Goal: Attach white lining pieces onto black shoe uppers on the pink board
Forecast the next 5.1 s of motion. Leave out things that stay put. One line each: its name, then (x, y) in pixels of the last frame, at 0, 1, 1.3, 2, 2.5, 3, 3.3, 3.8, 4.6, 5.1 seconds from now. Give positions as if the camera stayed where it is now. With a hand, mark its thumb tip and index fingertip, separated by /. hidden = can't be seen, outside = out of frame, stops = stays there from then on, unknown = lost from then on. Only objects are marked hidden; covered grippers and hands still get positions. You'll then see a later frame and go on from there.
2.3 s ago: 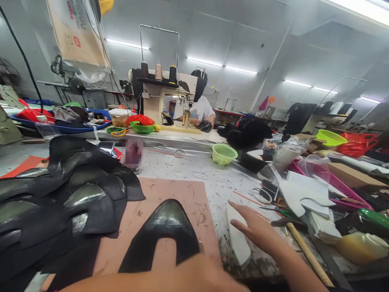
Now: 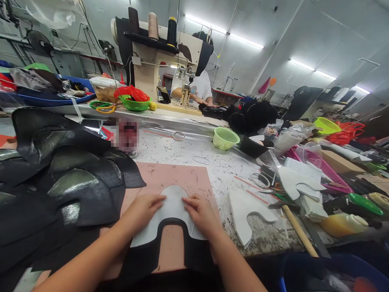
black shoe upper: (191, 250) (191, 253) (192, 256) (195, 251) (202, 250) (201, 249) (197, 250) (196, 252) (196, 254) (198, 251)
white lining piece: (173, 203) (170, 207) (171, 208) (189, 211) (170, 198) stops
left hand: (163, 202)/(167, 197) (141, 249)/(139, 248) (128, 251)/(129, 257) (186, 210)/(189, 197) (203, 253)/(199, 211) (189, 220)/(194, 223) (192, 225)/(193, 230) (191, 224)/(193, 228) (195, 227)/(200, 221) (185, 230)/(195, 233)
right hand: (186, 206)/(178, 198) (186, 207)/(179, 201) (187, 207)/(180, 202) (199, 227)/(201, 223) (205, 225)/(204, 225) (201, 218)/(200, 216) (198, 216)/(197, 213) (199, 217)/(199, 218) (200, 221)/(202, 220) (199, 227)/(199, 226)

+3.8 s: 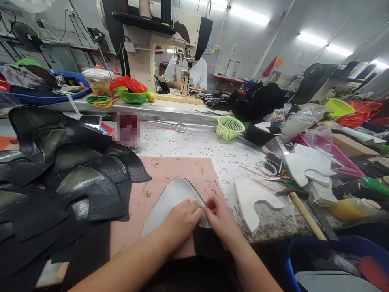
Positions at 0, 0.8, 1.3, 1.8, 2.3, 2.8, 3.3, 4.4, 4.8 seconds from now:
black shoe upper: (205, 240) (205, 241) (206, 239) (208, 241) (207, 239) (207, 237) (199, 239) (159, 248) (164, 253)
white lining piece: (176, 193) (176, 193) (177, 190) (178, 189) (180, 188) (180, 187) (173, 184) (158, 217) (160, 223)
left hand: (198, 214)/(200, 217) (202, 217)/(206, 210) (193, 220)/(202, 222) (195, 252)/(198, 230) (199, 242)/(205, 220) (202, 244)/(199, 221) (187, 196)/(190, 196) outside/(150, 262) (159, 282)/(158, 249)
right hand: (205, 207)/(206, 208) (207, 211)/(209, 210) (206, 217)/(206, 215) (207, 219)/(206, 218) (209, 216)/(207, 216) (221, 224)/(208, 214) (197, 204)/(187, 205) (161, 196)/(168, 179) (160, 209)/(167, 186)

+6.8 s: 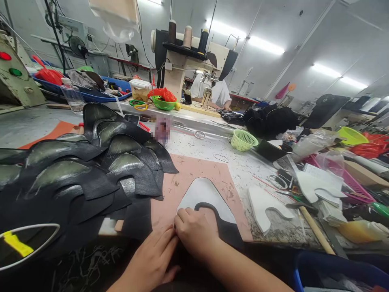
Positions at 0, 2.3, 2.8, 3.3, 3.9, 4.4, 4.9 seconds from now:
black shoe upper: hidden hidden (55, 191) (111, 167) (200, 190) stops
left hand: (175, 255)/(180, 236) (165, 200)/(162, 196) (36, 181)/(17, 201) (117, 163)/(111, 159) (184, 176)/(185, 162) (160, 130)/(163, 112) (205, 141)/(204, 135)

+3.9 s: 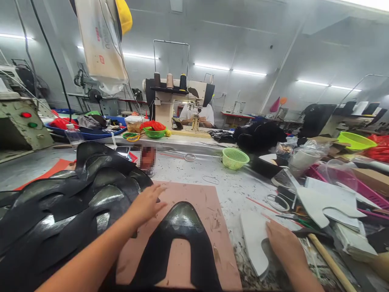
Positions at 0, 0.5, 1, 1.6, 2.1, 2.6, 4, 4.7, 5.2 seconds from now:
black shoe upper: (181, 227) (181, 227) (181, 227) (181, 227) (181, 227) (181, 227) (181, 227) (200, 258) (201, 260)
white lining piece: (255, 231) (255, 231) (255, 231) (256, 234) (251, 221) hidden (184, 218) (197, 225) (195, 218)
left hand: (164, 207)/(167, 192) (147, 160)/(150, 144) (188, 167)/(188, 161) (258, 232)/(253, 207) (273, 247)/(272, 247) (246, 264)/(251, 263) (171, 215)/(177, 212) (188, 216)/(197, 212) (200, 234)/(201, 213)
right hand: (268, 227)/(263, 223) (266, 227)/(262, 220) (262, 222)/(258, 216) (267, 220)/(262, 223) (263, 219)/(252, 218) (253, 231)/(244, 216) (193, 216)/(187, 213) (211, 247)/(208, 248) (215, 249)/(207, 243)

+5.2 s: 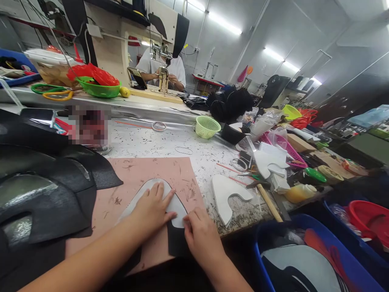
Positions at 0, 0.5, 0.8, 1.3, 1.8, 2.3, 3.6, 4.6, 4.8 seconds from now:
black shoe upper: (176, 238) (176, 242) (175, 242) (118, 260) (116, 252) (123, 233) (122, 267) outside outside
white lining piece: (167, 197) (152, 201) (140, 208) (156, 193) (155, 194) (147, 199) (144, 207) (150, 208) (148, 208)
left hand: (173, 212)/(173, 191) (139, 189)/(146, 185) (120, 240)/(134, 216) (108, 235)/(118, 235) (103, 263)/(118, 258) (105, 265)/(117, 247) (129, 231)/(133, 219) outside outside
right hand: (190, 224)/(181, 219) (170, 200)/(157, 195) (145, 208)/(145, 188) (126, 248)/(125, 208) (122, 234)/(125, 235) (155, 187)/(156, 194) (156, 196)/(145, 188) (115, 252)/(111, 258) (110, 256)/(105, 266)

